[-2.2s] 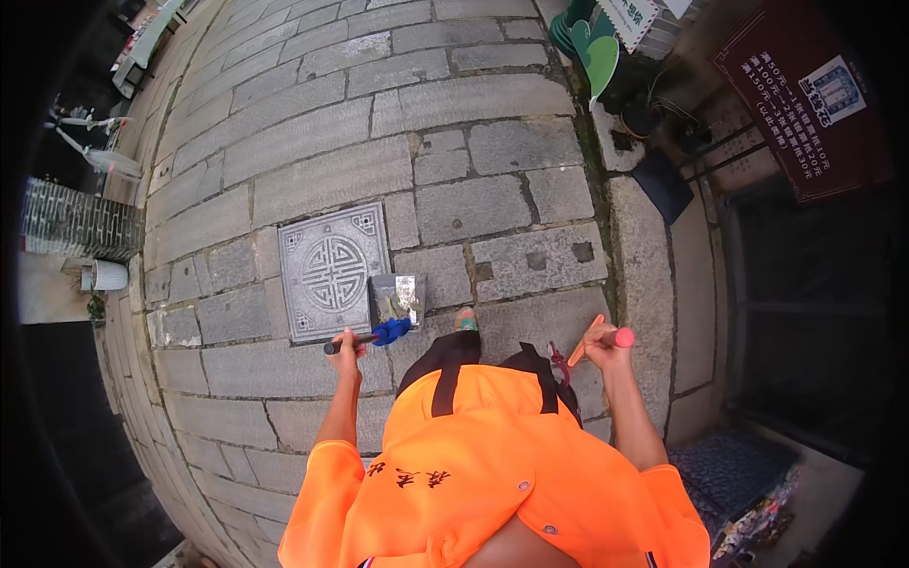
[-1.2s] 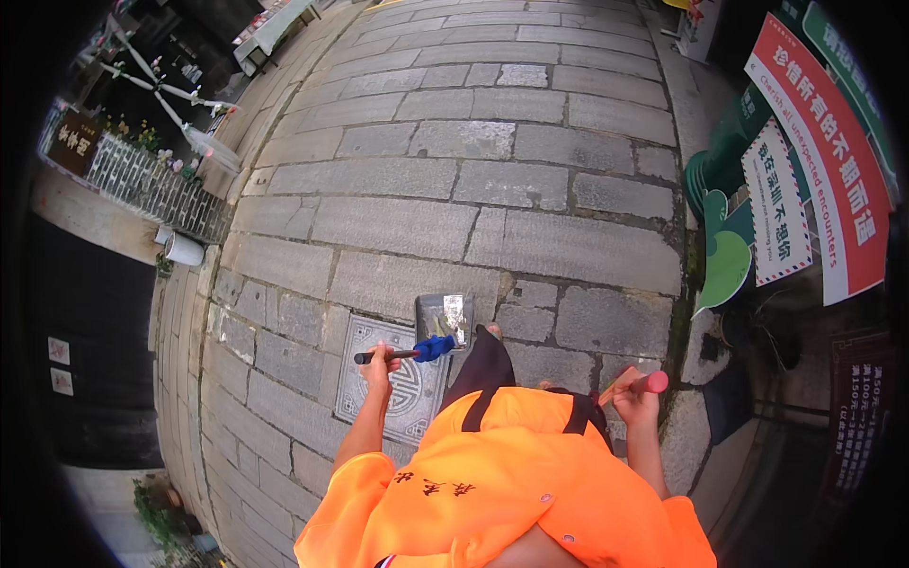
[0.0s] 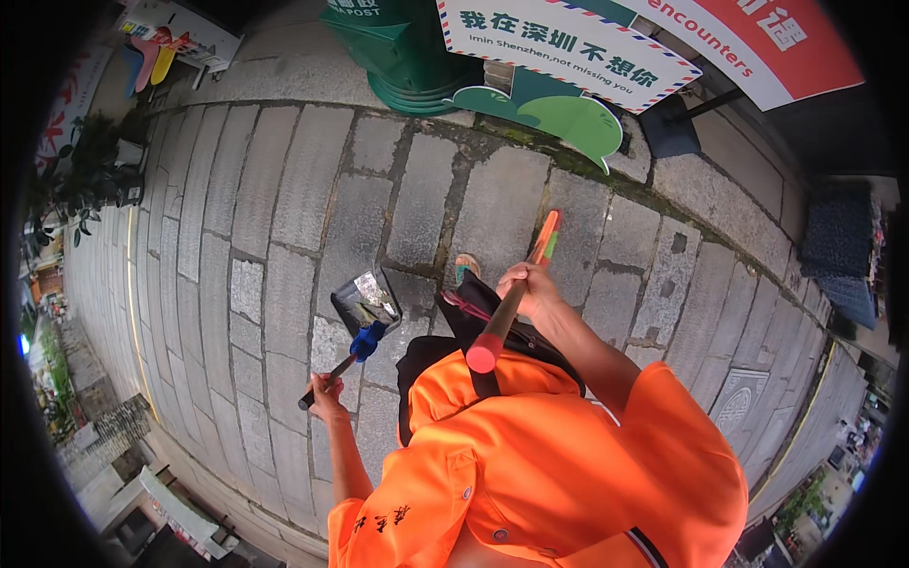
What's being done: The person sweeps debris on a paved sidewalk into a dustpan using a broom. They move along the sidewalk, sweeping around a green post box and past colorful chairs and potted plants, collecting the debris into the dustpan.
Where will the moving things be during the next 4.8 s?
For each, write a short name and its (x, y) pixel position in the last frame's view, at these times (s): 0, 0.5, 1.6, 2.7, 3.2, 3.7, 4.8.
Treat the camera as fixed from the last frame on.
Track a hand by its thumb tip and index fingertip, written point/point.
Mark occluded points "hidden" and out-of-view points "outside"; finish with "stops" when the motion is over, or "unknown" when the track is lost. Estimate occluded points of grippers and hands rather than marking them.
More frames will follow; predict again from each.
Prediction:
orange long-handled broom: (531, 263) (597, 244) (511, 260) (370, 176) (465, 220) (442, 272) (439, 224)
dark dustpan with blue-wrapped long handle: (366, 310) (365, 170) (414, 138) (373, 127) (395, 142) (381, 157) (346, 142)
left hand: (313, 374)/(325, 377) (309, 197)/(309, 202) (366, 119)/(362, 123) (332, 102)/(330, 107) (340, 125)/(337, 128) (335, 139)/(332, 142) (297, 119)/(295, 124)
right hand: (519, 263)/(530, 270) (586, 296)/(598, 307) (457, 298)/(453, 302) (357, 266)/(359, 277) (408, 274)/(406, 283) (375, 356)/(379, 358) (393, 255)/(390, 261)

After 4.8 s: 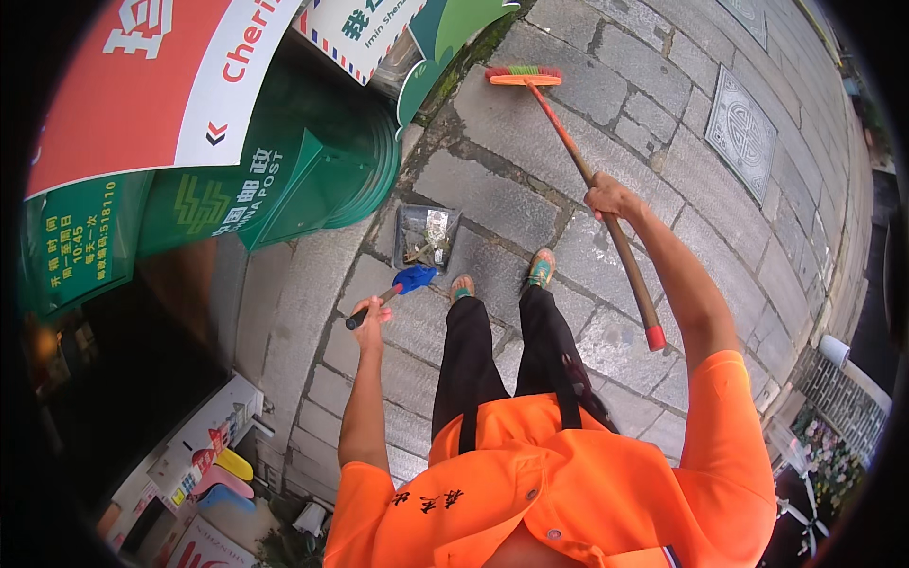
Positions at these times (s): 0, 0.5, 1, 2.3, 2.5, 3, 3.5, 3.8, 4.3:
orange long-handled broom: (571, 146) (487, 245) (470, 293) (520, 190) (466, 270) (522, 184) (505, 190) (490, 199) (481, 237)
dark dustpan with blue-wrapped long handle: (423, 243) (386, 259) (389, 271) (377, 271) (379, 268) (377, 268) (375, 269) (375, 265) (372, 276)
left hand: (374, 297)/(378, 301) (344, 307)/(349, 311) (355, 305)/(359, 309) (341, 310)/(345, 314) (347, 306)/(351, 310) (347, 304)/(350, 309) (346, 303)/(350, 308) (347, 304)/(351, 309) (339, 321)/(343, 325)
right hand: (590, 206)/(595, 212) (587, 331)/(593, 333) (545, 366)/(550, 367) (547, 262)/(553, 268) (525, 346)/(532, 348) (558, 262)/(564, 268) (575, 268)/(584, 275) (521, 268)/(528, 271) (558, 322)/(566, 327)

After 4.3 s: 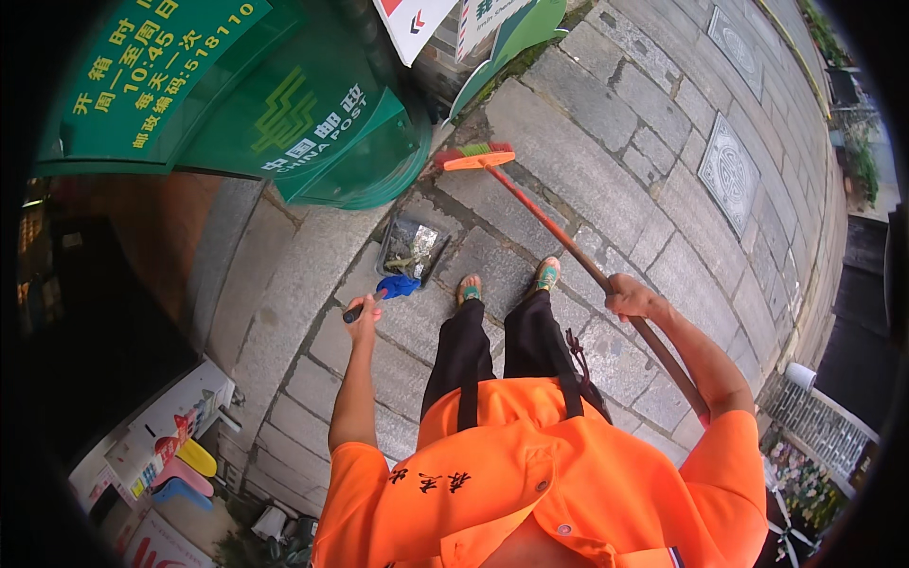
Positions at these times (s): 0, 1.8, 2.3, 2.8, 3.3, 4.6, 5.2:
orange long-handled broom: (547, 222) (511, 357) (478, 318) (408, 392) (415, 368) (404, 349) (485, 344)
dark dustpan with blue-wrapped long handle: (411, 253) (378, 346) (354, 335) (342, 333) (348, 330) (339, 343) (345, 345)
left hand: (368, 296)/(370, 301) (335, 362)/(337, 366) (318, 359)/(321, 362) (318, 354)/(322, 358) (313, 360)/(317, 363) (305, 370)/(310, 372) (316, 376)/(319, 378)
right hand: (610, 302)/(615, 308) (514, 413)/(516, 415) (499, 391)/(504, 392) (473, 474)/(480, 472) (452, 434)/(459, 434) (435, 412)/(439, 411) (495, 408)/(499, 411)

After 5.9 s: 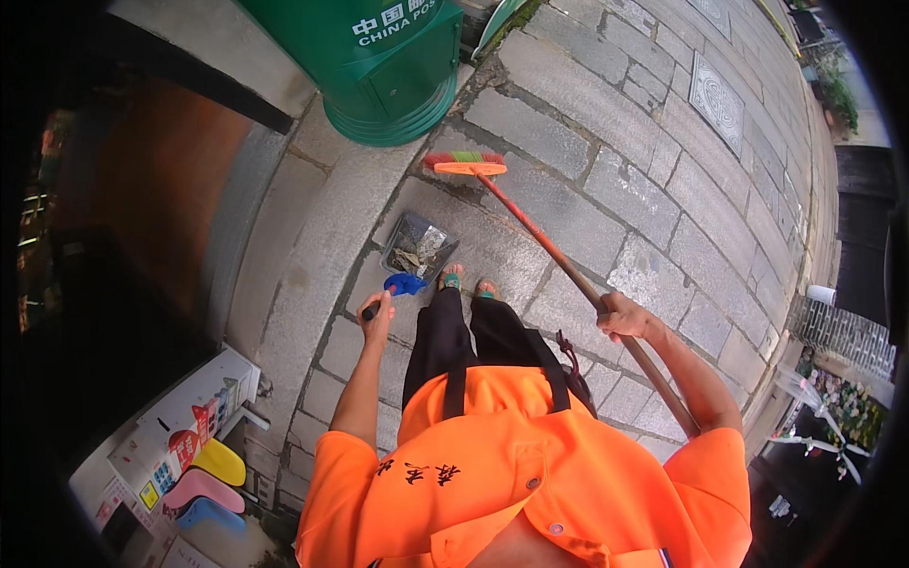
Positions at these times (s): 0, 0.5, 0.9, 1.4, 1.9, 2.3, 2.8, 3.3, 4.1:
orange long-handled broom: (537, 233) (500, 228) (437, 343) (496, 318) (514, 280) (451, 299) (380, 390) (355, 389) (330, 449)
dark dustpan with blue-wrapped long handle: (418, 251) (398, 315) (377, 338) (380, 378) (396, 429) (383, 471) (351, 474) (310, 465) (284, 465)
left hand: (386, 294)/(387, 297) (357, 362)/(363, 364) (333, 377)/(337, 379) (361, 401)/(366, 402) (381, 470)/(389, 469) (389, 514)/(396, 512) (356, 502)/(361, 501) (313, 493)/(316, 494) (281, 475)/(285, 478)
right hand: (602, 323)/(608, 326) (533, 272)/(538, 276) (508, 378)/(514, 378) (555, 358)/(561, 358) (550, 305)/(551, 310) (471, 320)/(476, 323) (450, 423)/(454, 422) (408, 424)/(411, 428) (379, 494)/(383, 499)

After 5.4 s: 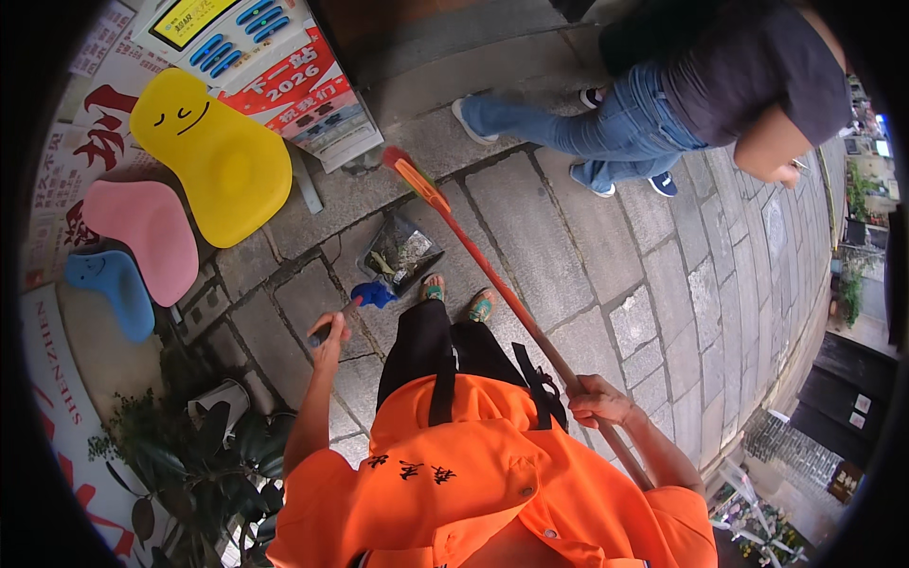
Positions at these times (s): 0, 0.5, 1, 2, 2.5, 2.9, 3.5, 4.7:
orange long-handled broom: (479, 261) (540, 230) (624, 193) (547, 219) (397, 305) (356, 277) (239, 366) (194, 361)
dark dustpan with blue-wrapped long handle: (398, 256) (433, 225) (403, 246) (338, 268) (325, 290) (310, 318) (284, 397) (258, 396)
left hand: (341, 313)/(345, 319) (369, 275)/(373, 285) (348, 275)/(353, 287) (304, 306)/(308, 313) (307, 300)/(312, 308) (304, 366)/(312, 369) (313, 444)/(320, 443) (284, 452)/(289, 450)
right hand: (573, 405)/(579, 401) (588, 342)/(593, 341) (634, 241)/(636, 246) (577, 279)/(585, 282) (498, 366)/(505, 368) (478, 303)/(481, 295) (274, 358)/(278, 353) (215, 344)/(207, 339)

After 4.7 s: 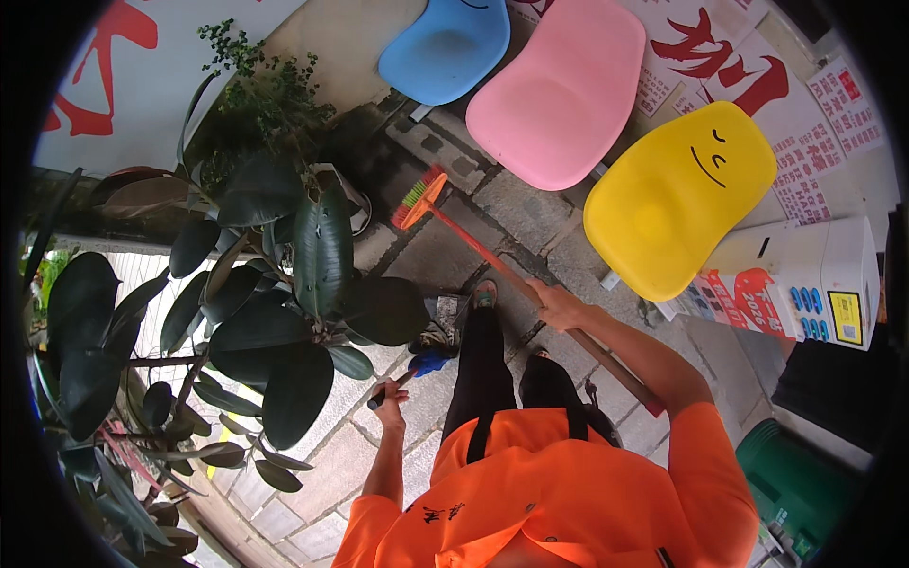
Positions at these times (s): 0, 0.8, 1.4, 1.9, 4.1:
orange long-handled broom: (486, 254) (432, 165) (434, 168) (438, 181) (510, 326)
dark dustpan with blue-wrapped long handle: (440, 325) (423, 290) (412, 267) (407, 250) (462, 347)
left hand: (388, 381)/(393, 384) (382, 382)/(386, 377) (373, 367)/(376, 363) (363, 358)/(364, 354) (394, 401)/(400, 407)
right hand: (544, 310)/(532, 281) (486, 182)/(471, 172) (489, 184)/(474, 175) (497, 194)/(473, 185) (555, 392)/(542, 360)

